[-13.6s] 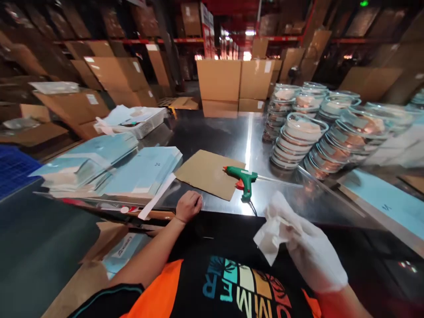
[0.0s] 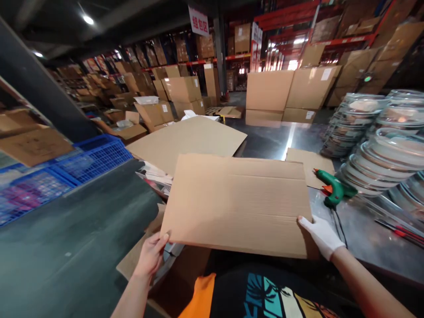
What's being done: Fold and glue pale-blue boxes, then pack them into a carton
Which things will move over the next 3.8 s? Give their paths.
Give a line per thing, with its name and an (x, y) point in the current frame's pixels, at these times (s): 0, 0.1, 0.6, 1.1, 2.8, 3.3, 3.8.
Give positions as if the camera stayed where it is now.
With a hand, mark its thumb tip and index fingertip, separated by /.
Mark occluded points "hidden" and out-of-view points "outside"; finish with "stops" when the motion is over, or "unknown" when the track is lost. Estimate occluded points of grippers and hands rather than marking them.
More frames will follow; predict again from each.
creased brown cardboard sheet: (238, 203) (239, 212) (236, 216) (252, 214) (297, 207) (307, 204) hidden
left hand: (173, 234)/(169, 241) (176, 237)/(172, 240) (242, 180)/(239, 174) (264, 172)/(254, 176) (237, 172)/(229, 181) (239, 180)/(233, 185) unknown
right hand: (298, 216)/(296, 221) (293, 217)/(292, 224) (290, 221)/(289, 228) unknown

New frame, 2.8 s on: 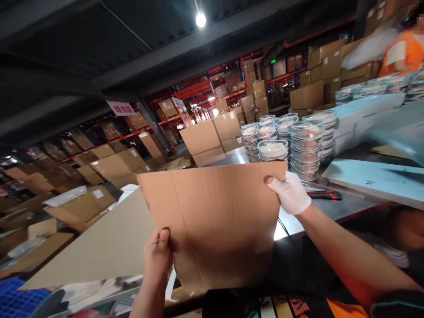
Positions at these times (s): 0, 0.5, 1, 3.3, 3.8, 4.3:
creased brown cardboard sheet: (215, 225) (217, 219) hidden (204, 194) (202, 200) (196, 210)
right hand: (264, 177)/(259, 176) (277, 157)/(274, 170) unknown

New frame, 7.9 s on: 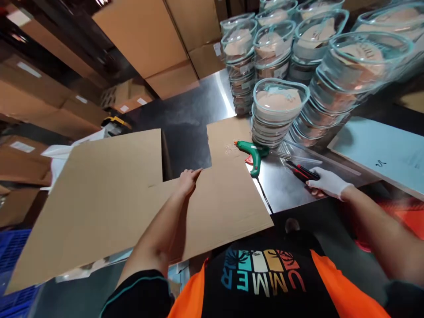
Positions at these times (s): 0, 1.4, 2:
creased brown cardboard sheet: (209, 210) (190, 207) (192, 203)
left hand: (196, 177)/(201, 170) (223, 203)/(210, 185) (227, 205)/(213, 185)

